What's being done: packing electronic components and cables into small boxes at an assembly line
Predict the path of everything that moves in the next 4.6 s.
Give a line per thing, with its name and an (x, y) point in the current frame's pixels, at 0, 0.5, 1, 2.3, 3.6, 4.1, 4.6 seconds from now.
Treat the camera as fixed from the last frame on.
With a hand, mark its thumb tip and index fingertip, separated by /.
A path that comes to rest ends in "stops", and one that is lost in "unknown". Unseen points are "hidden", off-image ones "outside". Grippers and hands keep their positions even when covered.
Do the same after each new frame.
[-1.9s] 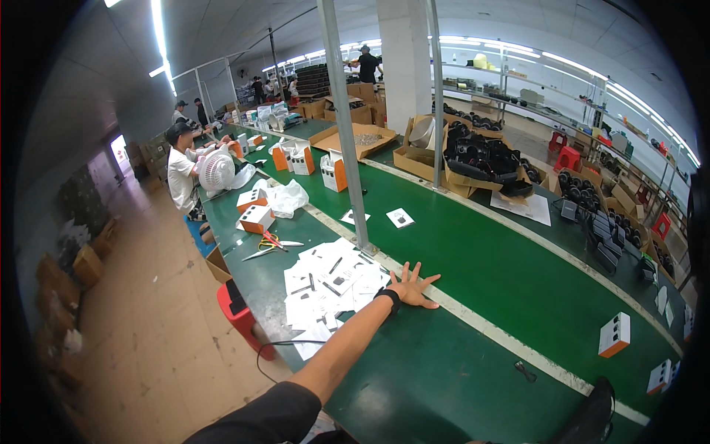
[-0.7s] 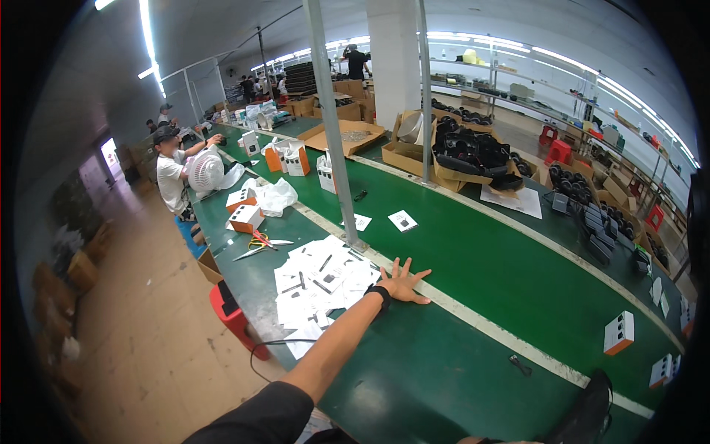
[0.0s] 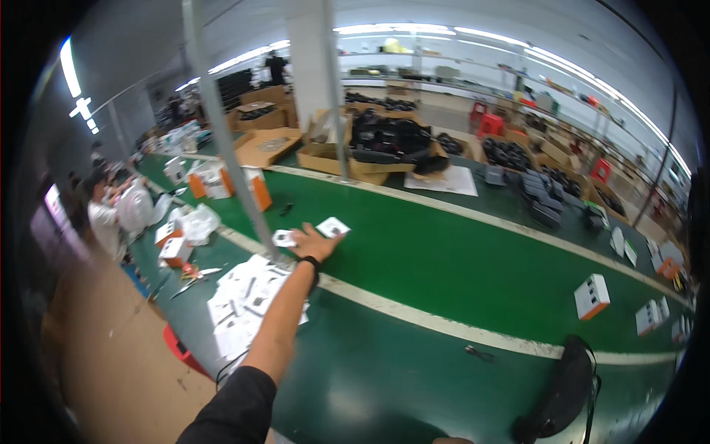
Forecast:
white paper leaflet: (333, 228) (323, 229) (327, 227) (355, 247) (243, 294) (235, 386) (253, 369)
white paper leaflet: (285, 238) hidden hidden (344, 249) (230, 295) (227, 392) hidden
left hand: (345, 235)/(306, 225) (330, 229)/(321, 223) (325, 245)/(331, 235) (350, 261)/(353, 228) (252, 305)/(251, 285) (231, 391)/(224, 376) (332, 295)/(321, 285)

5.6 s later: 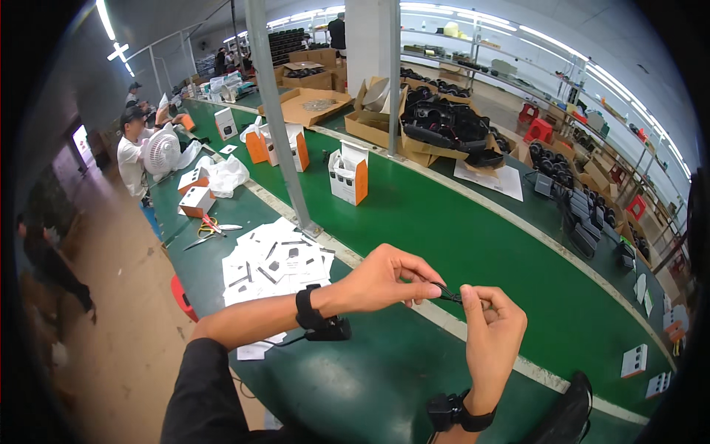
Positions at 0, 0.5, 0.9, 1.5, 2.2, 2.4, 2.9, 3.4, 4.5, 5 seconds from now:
coiled black cable: (448, 294) (479, 290) (443, 349) (314, 396) (342, 378) hidden hidden hidden hidden hidden
white and orange box: (348, 175) (347, 177) (342, 380) (311, 391) (311, 386) (309, 385) (310, 402) (319, 401) (557, 308) (567, 317)
white and orange box: (293, 148) (293, 148) (293, 148) (293, 148) (293, 148) (293, 148) (293, 148) (293, 148) (293, 148) (347, 163)
left hand: (438, 294)/(445, 285) (360, 186)/(324, 156) (355, 405)/(342, 322) (351, 418)/(296, 361) (335, 387)/(323, 376) (330, 383)/(317, 375) (326, 398)/(325, 347) (322, 401)/(328, 392) (373, 278)/(366, 243) (362, 176)/(317, 162)
right hand: (467, 290)/(475, 288) (494, 303)/(503, 290) (455, 365)/(471, 341) (338, 408)/(337, 399) (354, 419)/(365, 396) (340, 420)/(343, 397) (353, 419)/(357, 401) (355, 412)/(347, 400) (549, 303)/(570, 291) (477, 371)/(492, 362)

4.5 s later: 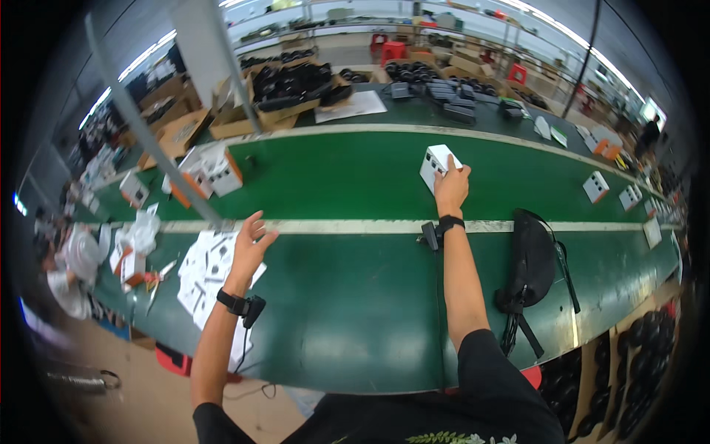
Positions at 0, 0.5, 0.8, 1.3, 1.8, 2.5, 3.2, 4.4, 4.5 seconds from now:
coiled black cable: hidden hidden (432, 233) (378, 292) (320, 328) hidden hidden hidden hidden
white and orange box: (223, 171) (216, 165) (247, 167) (307, 334) (295, 349) (313, 324) (309, 328) (320, 333) (318, 333)
left hand: (278, 234)/(260, 213) (234, 169)/(194, 180) (261, 166)/(228, 168) (352, 353)/(292, 324) (312, 356)/(306, 346) (319, 337)/(313, 331) (308, 352)/(314, 337) (326, 353)/(329, 336) (325, 353)/(328, 336)
right hand: (437, 172)/(450, 154) (417, 258)/(423, 244) (429, 242)/(430, 236) (382, 283)/(382, 260) (324, 333)/(323, 325) (340, 329)/(348, 328) (313, 358)/(310, 333) (346, 341)/(339, 328) (347, 343)/(338, 331)

